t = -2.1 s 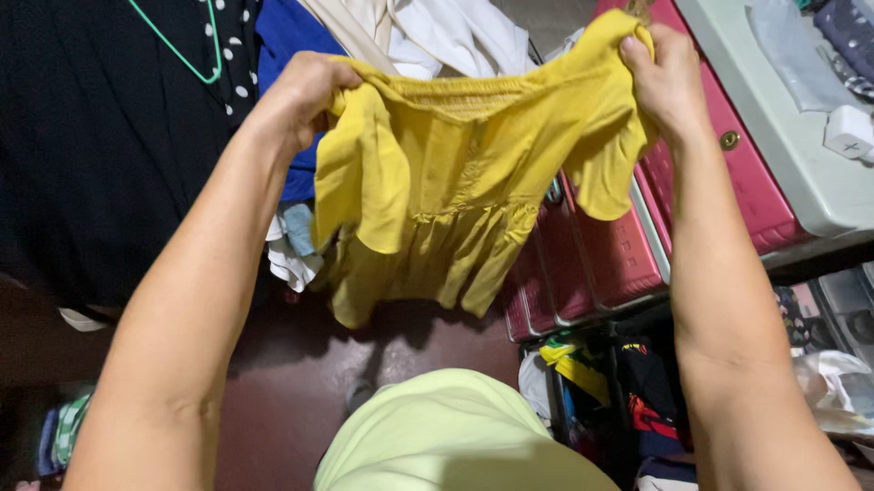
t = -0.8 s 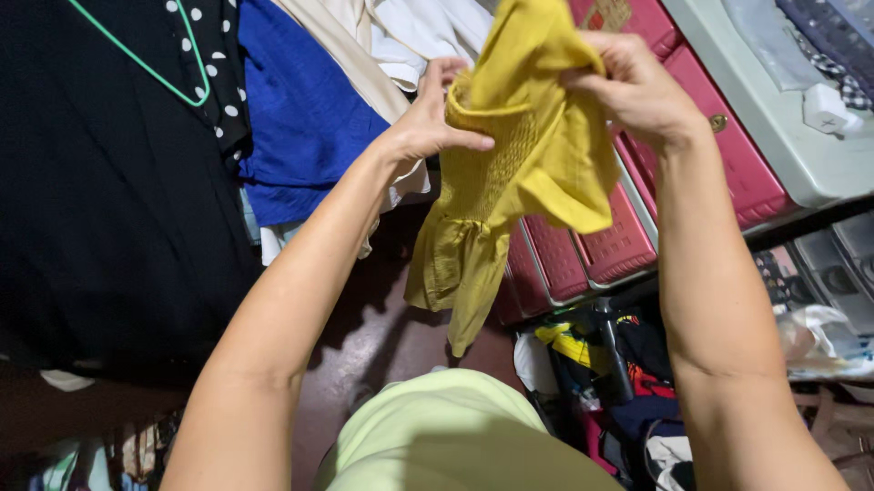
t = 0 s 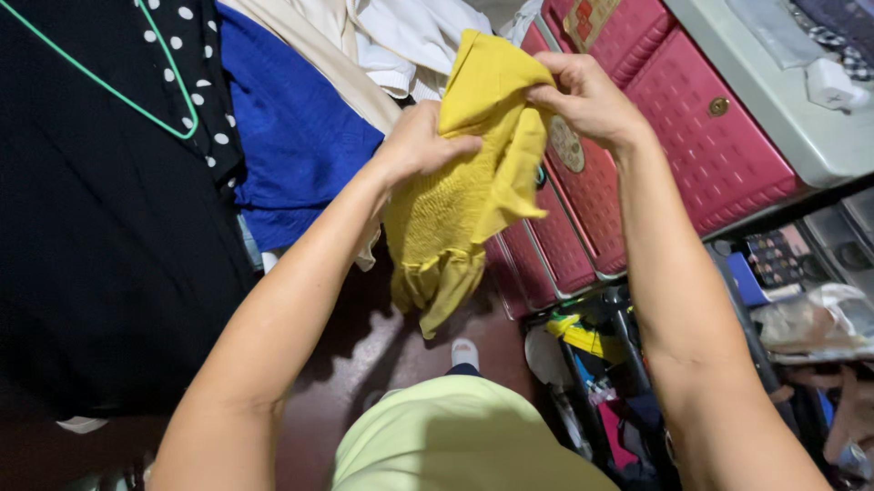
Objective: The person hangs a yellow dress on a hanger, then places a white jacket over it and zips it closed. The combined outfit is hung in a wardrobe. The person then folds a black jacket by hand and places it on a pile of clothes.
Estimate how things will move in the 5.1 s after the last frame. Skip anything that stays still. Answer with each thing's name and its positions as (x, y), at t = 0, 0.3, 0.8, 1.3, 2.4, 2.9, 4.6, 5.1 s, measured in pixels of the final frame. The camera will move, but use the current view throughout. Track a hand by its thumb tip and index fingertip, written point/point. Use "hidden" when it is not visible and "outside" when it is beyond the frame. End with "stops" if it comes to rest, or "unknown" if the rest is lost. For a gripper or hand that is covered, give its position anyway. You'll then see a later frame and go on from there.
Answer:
yellow dress: (462, 177) (435, 174) (452, 140) (478, 135) (518, 156) (504, 170) hidden hidden
black plastic hanger: hidden hidden hidden hidden (534, 127) (450, 108) (450, 192) (460, 235)
left hand: (475, 151)/(464, 132) (448, 123)/(440, 112) (451, 112)/(448, 107) (477, 114)/(472, 107) (525, 109)/(533, 105) (491, 102)/(504, 95) unknown
right hand: (526, 95)/(512, 85) (554, 117)/(549, 113) (534, 149)/(536, 139) (522, 162)/(523, 164) (596, 140)/(592, 127) (527, 135)/(528, 126) (505, 180)/(484, 171) (524, 207)/(509, 200)

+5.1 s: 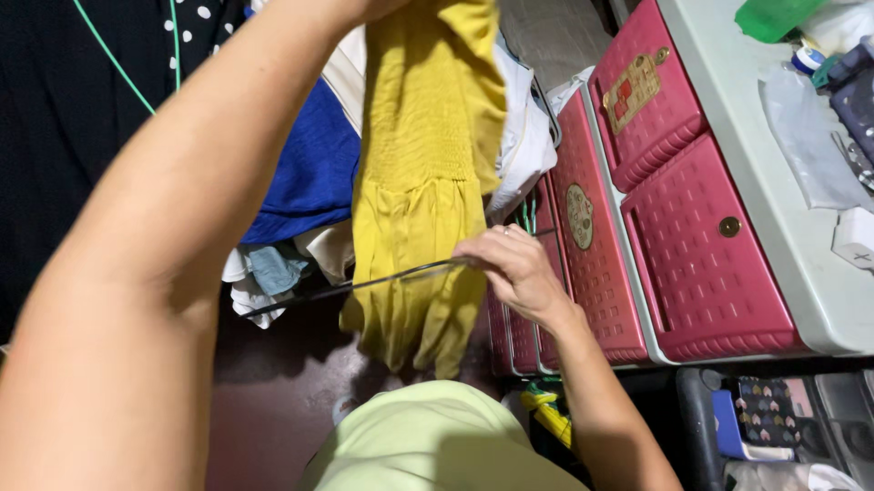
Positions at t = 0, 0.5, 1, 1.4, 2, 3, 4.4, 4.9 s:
yellow dress: hidden (480, 271) (487, 210) (448, 226) (482, 255) (454, 275) (404, 277) outside
black plastic hanger: (410, 273) (506, 140) (527, 97) (507, 110) (475, 145) (455, 196) (386, 174) hidden
right hand: (483, 260)/(467, 250) (578, 142)/(573, 127) (596, 104)/(595, 93) (567, 113)/(566, 104) (584, 132)/(599, 121) (564, 191)/(585, 166) (481, 137)/(490, 150) outside

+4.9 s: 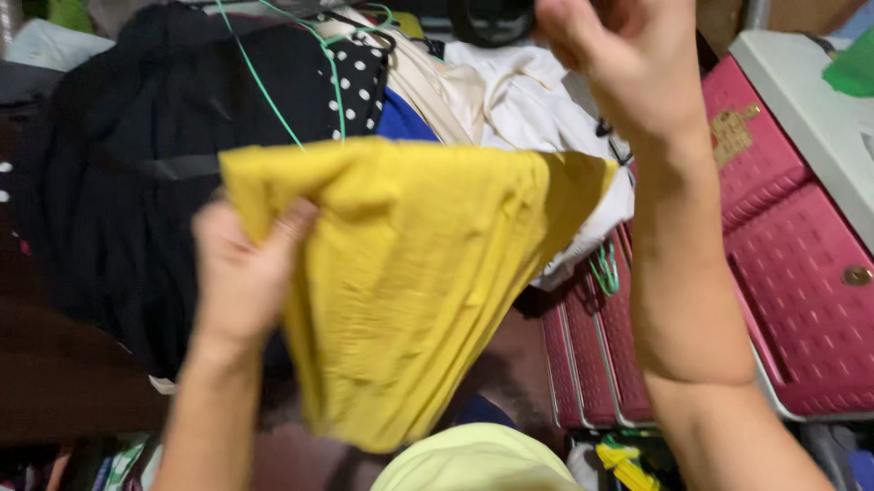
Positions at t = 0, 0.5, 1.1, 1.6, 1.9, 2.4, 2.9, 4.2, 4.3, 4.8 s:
yellow dress: (410, 266) (354, 184) (349, 207) (312, 172) stops
black plastic hanger: (492, 27) (374, 14) (348, 12) (360, 6) (360, 6) (360, 6) (360, 6) (360, 6) (360, 6) hidden
white jacket with navy stripes: (533, 109) (533, 109) (533, 109) (526, 124) (536, 94) (558, 95) (610, 125) (684, 273) (684, 272) (710, 240)
left hand: (310, 206)/(319, 193) outside (374, 109)/(335, 65) (380, 100)/(346, 57) (397, 84)/(360, 31) (531, 36)/(552, 10) (540, 44)/(550, 26) (625, 173)/(634, 171) (614, 179)/(628, 170) (661, 282)/(686, 273)
right hand: (559, 4)/(562, 14) outside (373, 29)/(383, 20) (536, 114)/(555, 102) (575, 51)/(574, 45) (567, 59)/(593, 12) (746, 95)/(735, 70) outside outside (844, 134)/(860, 124)

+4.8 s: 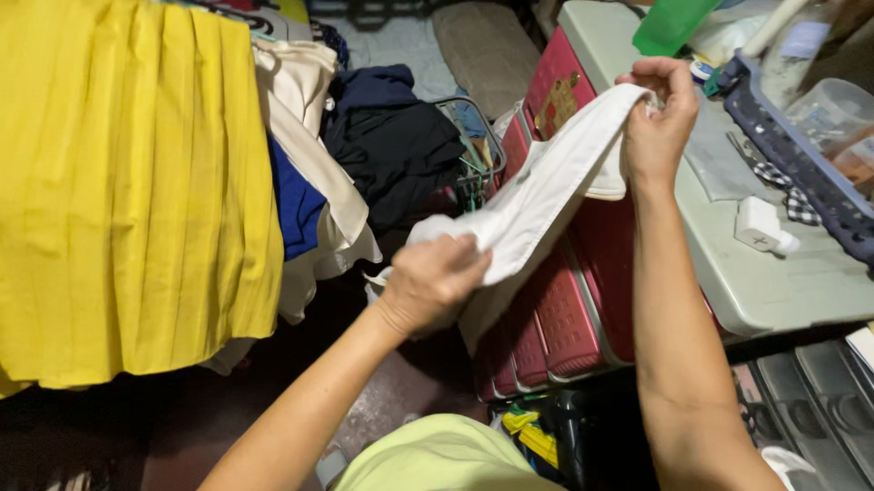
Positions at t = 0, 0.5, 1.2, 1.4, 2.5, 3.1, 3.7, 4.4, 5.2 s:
yellow dress: (130, 198) (130, 198) (130, 198) (130, 198) (130, 198) (128, 164) outside outside (9, 489)
black plastic hanger: hidden hidden hidden hidden (130, 29) outside outside outside outside
white jacket with navy stripes: (533, 211) (528, 245) (341, 317) (260, 347) outside outside outside outside outside
left hand: (468, 268)/(485, 256) (563, 346)/(557, 345) (297, 339)/(291, 310) (246, 380)/(244, 358) outside outside outside outside outside
right hand: (627, 90)/(634, 79) (565, 112)/(564, 106) (450, 158)/(463, 158) (377, 192)/(389, 188) (190, 20)/(215, 24) outside/(160, 1) outside outside outside

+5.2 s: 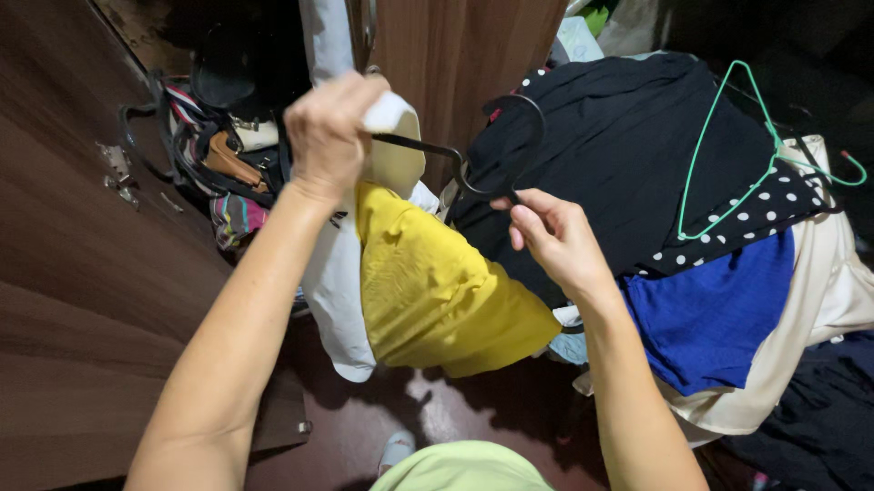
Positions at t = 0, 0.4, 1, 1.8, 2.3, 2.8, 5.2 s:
yellow dress: (444, 293) (439, 337) (448, 324) (524, 355) (523, 336) (529, 339) (610, 246)
black plastic hanger: (471, 177) (455, 208) (540, 152) (608, 207) (574, 201) (570, 198) hidden
white jacket with navy stripes: (348, 245) (387, 220) (409, 175) (440, 227) (451, 240) (433, 245) (669, 289)
left hand: (353, 101)/(376, 87) (435, 106)/(441, 93) (484, 249)/(504, 230) (345, 112)/(345, 81) (518, 209)/(495, 185) (499, 176)/(461, 162) (573, 367)/(571, 349)
right hand: (510, 207)/(492, 206) (491, 226)/(477, 225) (506, 212)/(507, 192) (601, 234)/(599, 222) (583, 233)/(579, 216) (539, 337)/(525, 319) outside

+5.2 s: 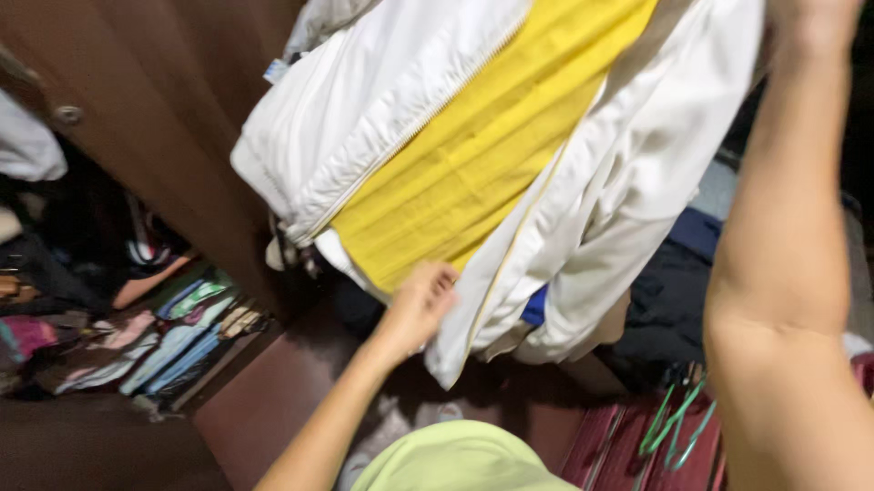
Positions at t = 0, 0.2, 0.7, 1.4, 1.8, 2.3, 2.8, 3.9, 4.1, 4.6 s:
yellow dress: (478, 157) (469, 175) (525, 126) stops
white jacket with navy stripes: (546, 177) (522, 167) (519, 190) (468, 176) (474, 187) (465, 183) (463, 182) (453, 174) stops
left hand: (460, 301)/(455, 283) (501, 334)/(494, 311) (416, 211)/(412, 201) (356, 218)/(351, 215) (369, 257)/(367, 252) (304, 223)/(304, 228) (350, 234)/(351, 223) (358, 230)/(359, 215) (363, 233)/(361, 218) (370, 234)/(371, 229)
right hand: outside (688, 48)/(698, 50) (693, 68)/(701, 46) (437, 212)/(432, 200) (388, 260)/(377, 264) (377, 251)/(375, 259) (382, 234)/(380, 234) (383, 224)/(383, 228) (386, 224)/(386, 225) (382, 228)/(395, 215)

